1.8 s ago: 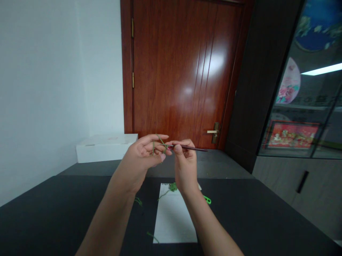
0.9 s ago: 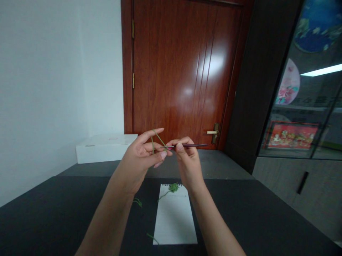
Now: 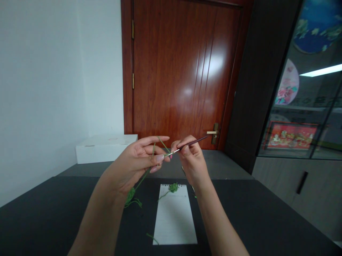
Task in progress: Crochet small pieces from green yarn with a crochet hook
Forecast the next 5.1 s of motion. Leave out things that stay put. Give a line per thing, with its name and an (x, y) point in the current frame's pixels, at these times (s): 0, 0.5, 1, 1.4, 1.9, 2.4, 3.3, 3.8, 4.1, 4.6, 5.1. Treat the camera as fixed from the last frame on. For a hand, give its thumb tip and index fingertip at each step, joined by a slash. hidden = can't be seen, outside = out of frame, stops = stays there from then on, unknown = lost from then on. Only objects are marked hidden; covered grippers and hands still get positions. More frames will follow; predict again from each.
dark-handled crochet hook: (188, 144) (201, 153) (186, 175) (191, 144) (184, 147) (193, 167) (193, 146) (185, 145) (189, 145) (185, 150) (185, 148)
left hand: (169, 158)/(170, 140) (170, 159)/(169, 140) (174, 153)/(167, 136) (170, 155)/(167, 135) (169, 153)/(168, 134) (174, 160)/(178, 141) (167, 163)/(177, 139) (171, 159)/(173, 140) (174, 156)/(174, 139) (173, 153)/(171, 136) (171, 155)/(171, 138)
right hand: (184, 146)/(180, 148) (185, 155)/(181, 155) (171, 158)/(169, 158) (187, 141)/(182, 149) (179, 141)/(181, 151) (178, 157)/(177, 157) (192, 145)/(188, 148) (183, 143)/(179, 148) (180, 145)/(178, 147) (170, 145)/(170, 149) (170, 145)/(174, 147)

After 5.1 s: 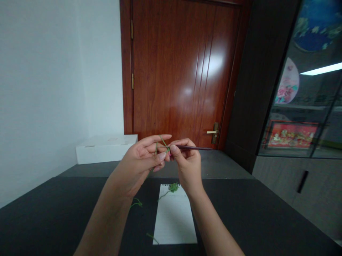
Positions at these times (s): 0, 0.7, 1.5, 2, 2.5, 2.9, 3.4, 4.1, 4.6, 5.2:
dark-handled crochet hook: (186, 148) (184, 149) (183, 149) (186, 147) (191, 143) (193, 164) (192, 165) (197, 150) (182, 148) (195, 163)
left hand: (172, 155)/(172, 138) (168, 149)/(170, 141) (164, 146)/(166, 139) (170, 152)/(171, 142) (169, 155)/(173, 143) (170, 154)/(172, 141) (171, 152)/(168, 136) (168, 152)/(167, 138) (171, 153)/(173, 140) (172, 160)/(178, 141)
right hand: (170, 145)/(175, 147) (167, 149)/(170, 148) (167, 154)/(169, 138) (172, 147)/(175, 147) (190, 144)/(186, 145) (174, 160)/(176, 160) (173, 156)/(173, 155) (187, 148)/(183, 151) (176, 142)/(179, 151) (179, 155)/(180, 157)

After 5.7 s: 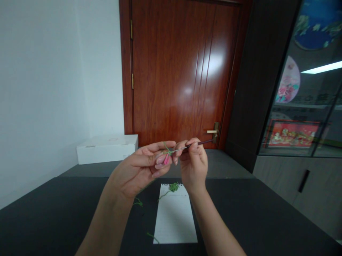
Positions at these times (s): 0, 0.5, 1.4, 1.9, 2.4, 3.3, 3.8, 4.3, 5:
dark-handled crochet hook: (193, 146) (179, 146) (195, 146) (183, 182) (188, 143) (197, 150) (189, 145) (195, 144) (197, 160)
left hand: (166, 161)/(175, 146) (170, 154)/(171, 135) (167, 154)/(170, 141) (173, 151)/(172, 138) (171, 151)/(173, 140) (170, 158)/(177, 140) (170, 156)/(174, 137) (169, 152)/(172, 142) (171, 150)/(171, 136)
right hand: (194, 142)/(190, 148) (177, 143)/(174, 148) (188, 146)/(186, 147) (171, 158)/(170, 160) (186, 137)/(182, 148) (190, 149)/(189, 149) (178, 144)/(180, 147) (186, 145)/(188, 145) (179, 154)/(178, 154)

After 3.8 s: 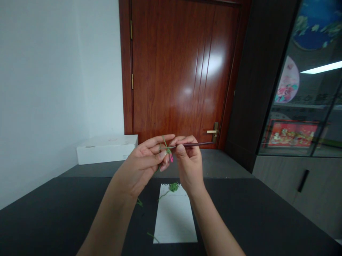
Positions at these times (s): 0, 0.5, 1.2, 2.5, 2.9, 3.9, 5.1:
dark-handled crochet hook: (190, 145) (195, 144) (198, 160) (194, 162) (196, 152) (193, 143) (182, 148)
left hand: (171, 156)/(174, 138) (170, 152)/(173, 142) (171, 151)/(172, 137) (172, 156)/(176, 137) (169, 160)/(177, 143) (169, 153)/(172, 145) (172, 156)/(175, 145)
right hand: (179, 144)/(181, 148) (187, 145)/(188, 146) (179, 154)/(178, 155) (174, 154)/(175, 157) (185, 149)/(186, 152) (188, 144)/(186, 145) (177, 143)/(180, 151)

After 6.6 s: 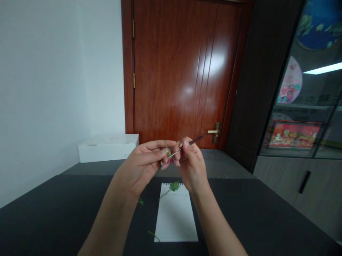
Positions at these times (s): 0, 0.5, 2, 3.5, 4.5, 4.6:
dark-handled crochet hook: (188, 144) (190, 145) (181, 145) (179, 145) (172, 149) (170, 151)
green crochet piece with pink stitch marker: (169, 154) (170, 150) (168, 151) (170, 152) (165, 156) (162, 157)
left hand: (170, 153)/(175, 145) (171, 152)/(172, 142) (173, 154)/(171, 142) (170, 150)/(170, 141) (156, 143)/(157, 138) (154, 142)/(156, 138)
right hand: (184, 140)/(182, 150) (179, 145)/(182, 145) (176, 142)/(178, 147) (178, 142)/(176, 146) (172, 148)/(173, 152) (170, 150)/(171, 154)

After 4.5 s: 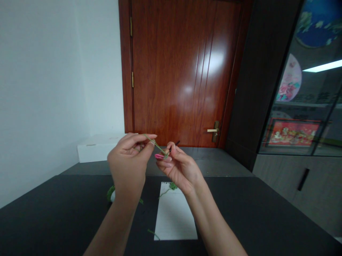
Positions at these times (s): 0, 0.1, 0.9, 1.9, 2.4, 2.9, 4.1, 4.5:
dark-handled crochet hook: (171, 148) (169, 150) (166, 154) (182, 142) (182, 143) (190, 148) (187, 152) (189, 152)
green crochet piece with pink stitch marker: (164, 154) (161, 156) (158, 165) (167, 148) (167, 149) (166, 149) (163, 150) (166, 149)
left hand: (155, 141)/(156, 136) (152, 141)/(154, 136) (151, 142)/(153, 136) (160, 148)/(157, 130) (163, 147)/(158, 132) (166, 150)/(160, 135) (166, 151)/(159, 131) (166, 143)/(155, 129)
right hand: (171, 146)/(172, 150) (169, 149)/(170, 153) (166, 157)/(165, 159) (178, 140)/(180, 145) (176, 140)/(179, 146) (173, 145)/(173, 145) (167, 149)/(168, 149) (169, 148)/(171, 149)

